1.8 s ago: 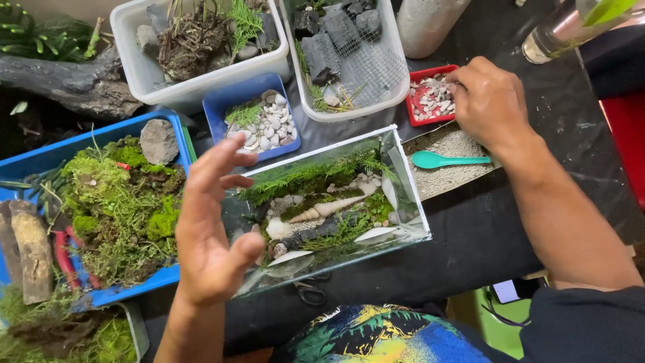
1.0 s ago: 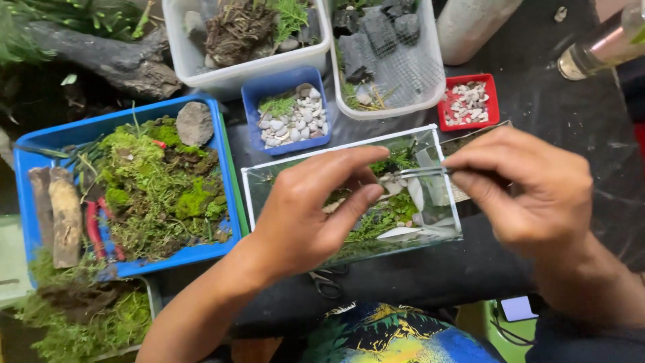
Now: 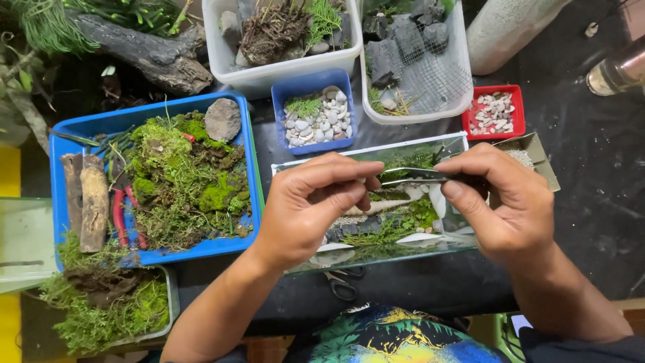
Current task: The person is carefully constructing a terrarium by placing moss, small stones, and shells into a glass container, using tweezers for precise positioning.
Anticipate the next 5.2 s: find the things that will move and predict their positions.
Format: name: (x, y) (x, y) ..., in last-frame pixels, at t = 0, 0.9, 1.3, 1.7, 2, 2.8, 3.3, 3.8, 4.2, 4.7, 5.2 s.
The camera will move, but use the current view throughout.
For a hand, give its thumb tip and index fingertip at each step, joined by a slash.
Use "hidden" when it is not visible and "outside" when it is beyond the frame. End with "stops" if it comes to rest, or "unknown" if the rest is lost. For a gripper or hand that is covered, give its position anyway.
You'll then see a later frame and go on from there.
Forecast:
curved metal tweezers: (433, 175) (428, 186) (431, 188) (434, 187) (434, 188) (405, 191) (393, 188) (389, 187) (389, 189) (562, 115) (536, 121)
left hand: (364, 188)/(381, 169) (372, 194)/(380, 159) (371, 197)/(382, 169) (374, 198)/(382, 167) (375, 200)/(384, 171) (345, 187)/(354, 151) (346, 189)/(355, 157) (349, 190)/(357, 159) (348, 190)/(356, 160) (354, 191)/(364, 162) (361, 192)/(365, 165)
right hand: (445, 181)/(441, 170) (438, 190)/(437, 183) (439, 188)/(438, 185) (443, 190)/(441, 182) (443, 190)/(441, 184) (415, 193)/(415, 192) (421, 203)/(416, 194) (418, 200)/(407, 189) (423, 202)/(412, 194) (594, 129)/(587, 113) (542, 126)/(540, 119)

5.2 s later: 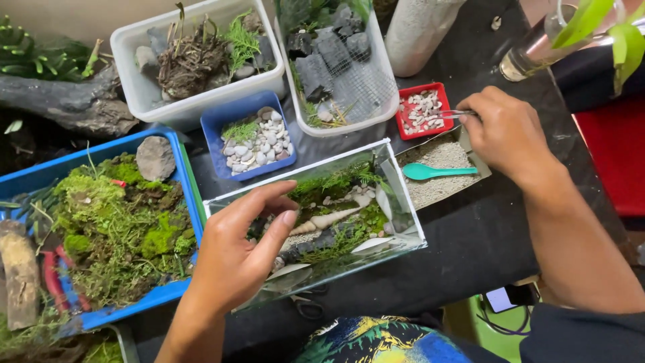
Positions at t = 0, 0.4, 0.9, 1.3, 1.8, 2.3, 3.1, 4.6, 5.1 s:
curved metal tweezers: (460, 113) (452, 116) (454, 116) (463, 108) (417, 159) (349, 205) (356, 199) (342, 198) (339, 199)
small pale pebble: hidden hidden hidden (426, 111) (366, 174) (305, 228) (296, 217) hidden hidden
left hand: (291, 215)/(293, 186) (292, 217)/(295, 188) (292, 217)/(294, 188) (290, 217)/(294, 189) (284, 216)/(299, 192) (291, 226)/(315, 232) (294, 225)/(284, 177) (280, 215)/(279, 177) (282, 217)/(279, 178)
right hand: (465, 117)/(463, 110) (457, 116)/(453, 112) (461, 115)/(455, 113) (470, 107)/(467, 103) (422, 152)/(422, 151) (353, 195)/(351, 196) (362, 199)/(363, 192) (356, 190)/(364, 195) (362, 202)/(360, 196)

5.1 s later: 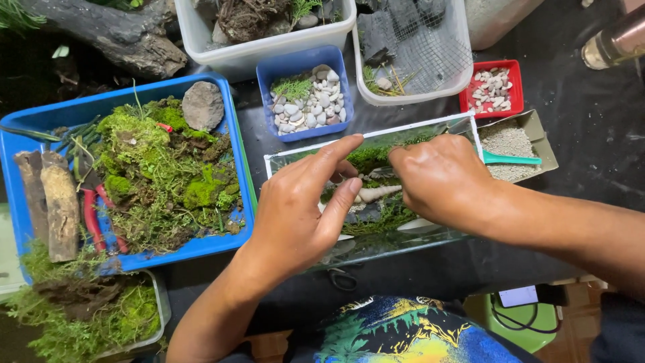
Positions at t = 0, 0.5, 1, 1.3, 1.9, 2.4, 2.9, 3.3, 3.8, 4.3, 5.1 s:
curved metal tweezers: (391, 173) (391, 172) (523, 130) (558, 91) (511, 96) (509, 99) (544, 146) (455, 200) (459, 163) (434, 176) (414, 164)
small pale pebble: hidden hidden hidden hidden hidden hidden hidden (399, 187) (379, 181) (382, 194) (376, 177)
left hand: (356, 181)/(358, 139) (357, 181)/(359, 140) (357, 181)/(362, 141) (363, 184)/(367, 149) (366, 186)/(369, 153) (365, 186)/(369, 154) (380, 182)/(387, 166) (393, 193)/(395, 209) (375, 188)/(373, 190) (377, 196)/(359, 208) (356, 182)/(357, 174)
right hand: (416, 179)/(414, 173) (419, 181)/(414, 174) (538, 136)/(528, 114) (563, 101)/(563, 86) (521, 101)/(514, 95) (519, 99)/(511, 98) (561, 127)/(552, 141) (486, 210)/(471, 199) (467, 165)/(464, 152) (454, 173)/(440, 164) (430, 154)/(424, 155)

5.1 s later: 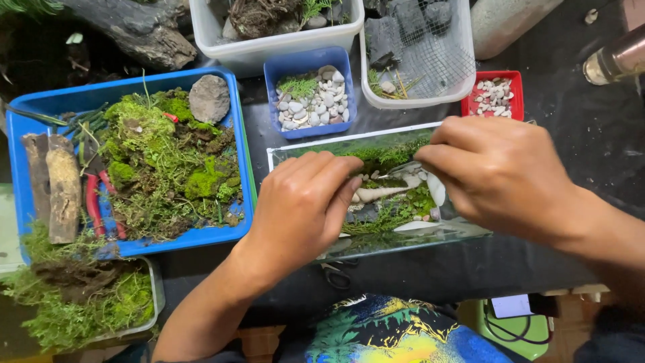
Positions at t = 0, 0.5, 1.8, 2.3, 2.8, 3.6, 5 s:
curved metal tweezers: (413, 164) (382, 173) hidden hidden hidden hidden (506, 151)
left hand: (356, 179)/(357, 171) (353, 178)/(352, 173) (353, 180)/(354, 171) (354, 181)/(353, 172) (356, 182)/(355, 171) (357, 182)/(356, 173) (331, 169)/(340, 153)
right hand: (429, 156)/(423, 157) (410, 169)/(407, 179) (407, 172)/(407, 178) (417, 171)/(412, 177) (420, 169)/(419, 181) (417, 169)/(416, 181) (525, 162)/(524, 145)

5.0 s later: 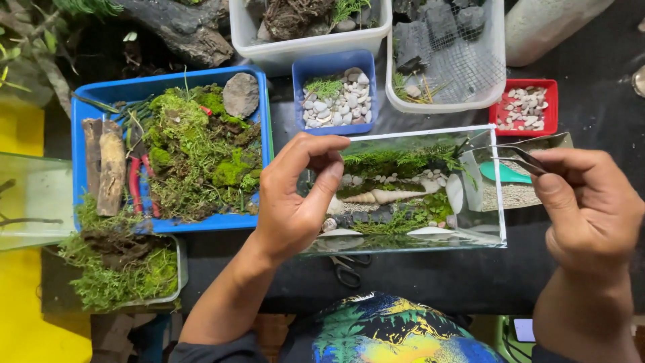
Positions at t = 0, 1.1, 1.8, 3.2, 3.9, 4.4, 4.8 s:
curved metal tweezers: (524, 159) (555, 97) (577, 99) (429, 179) (420, 173) (416, 180) (417, 181)
small pale pebble: hidden hidden hidden (375, 189) (363, 176) stops
left hand: (338, 163)/(347, 148) (361, 178)/(364, 165) (361, 173)/(368, 165) (366, 183)/(367, 140) (358, 171)/(366, 155) stops
right hand: (543, 171)/(544, 154) (568, 101)/(565, 101) (592, 102)/(589, 97) (436, 181)/(435, 169) (431, 178)/(431, 168) (425, 180)/(426, 173) (427, 182)/(427, 173)

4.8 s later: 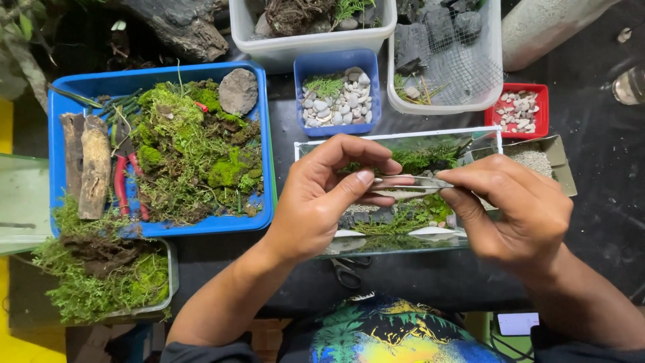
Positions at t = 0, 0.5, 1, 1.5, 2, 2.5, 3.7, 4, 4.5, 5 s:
curved metal tweezers: (431, 183) (433, 183) (432, 178) (381, 175) hidden hidden (591, 106) (564, 103) (556, 118) (539, 143)
left hand: (372, 172)/(387, 158) (374, 176)/(389, 158) (371, 173)/(383, 150) (345, 167)/(354, 141) (351, 169)/(361, 146) (355, 171)/(363, 148) (359, 169)/(367, 152) (399, 191)/(402, 171) (343, 91)/(356, 90) (341, 86)/(344, 92)
right hand: (442, 183)/(442, 175) (443, 180)/(446, 178) (445, 179)/(446, 177) (394, 173)/(401, 178) (398, 181)/(387, 166) (397, 180)/(386, 166) (601, 110)/(596, 103) (568, 109)/(567, 101) (571, 123)/(567, 113) (552, 150)/(553, 140)

